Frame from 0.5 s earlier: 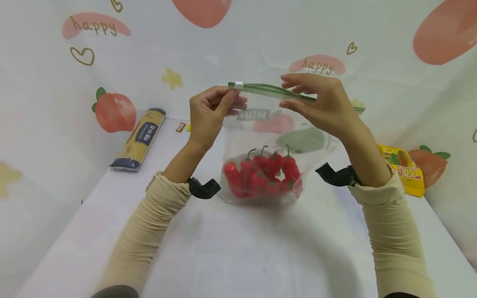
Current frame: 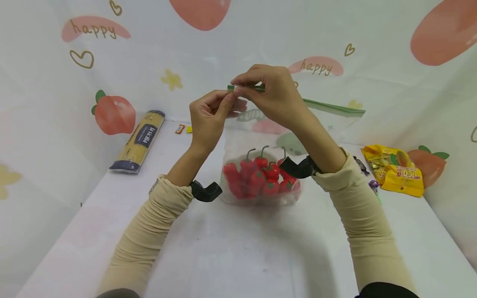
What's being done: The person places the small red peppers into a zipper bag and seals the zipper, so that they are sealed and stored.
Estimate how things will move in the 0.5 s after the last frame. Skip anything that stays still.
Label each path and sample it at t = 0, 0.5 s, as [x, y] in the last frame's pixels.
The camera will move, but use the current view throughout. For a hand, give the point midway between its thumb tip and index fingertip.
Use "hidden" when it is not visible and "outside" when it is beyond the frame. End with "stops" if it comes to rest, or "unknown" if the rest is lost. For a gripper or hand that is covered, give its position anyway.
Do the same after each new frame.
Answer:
right hand: [232, 86] [248, 91]

